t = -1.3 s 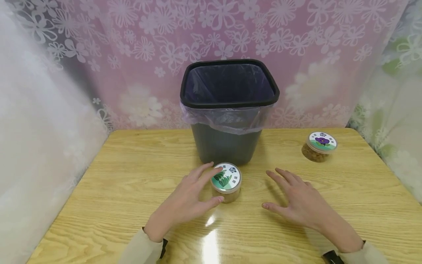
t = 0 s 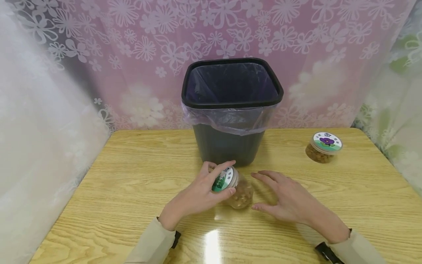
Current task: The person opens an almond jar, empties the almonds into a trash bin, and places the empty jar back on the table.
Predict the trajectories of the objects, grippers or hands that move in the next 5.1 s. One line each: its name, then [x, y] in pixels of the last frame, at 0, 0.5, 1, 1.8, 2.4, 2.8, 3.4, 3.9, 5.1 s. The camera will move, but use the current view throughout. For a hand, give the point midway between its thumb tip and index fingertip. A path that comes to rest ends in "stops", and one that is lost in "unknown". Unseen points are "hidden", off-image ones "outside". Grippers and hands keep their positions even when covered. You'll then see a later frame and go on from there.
left hand: [239, 176] [232, 179] [233, 184] [229, 189] [228, 186] [228, 186] [228, 185] [228, 183] [226, 185]
right hand: [256, 189] [246, 191] [242, 189] [244, 191] [243, 190] stops

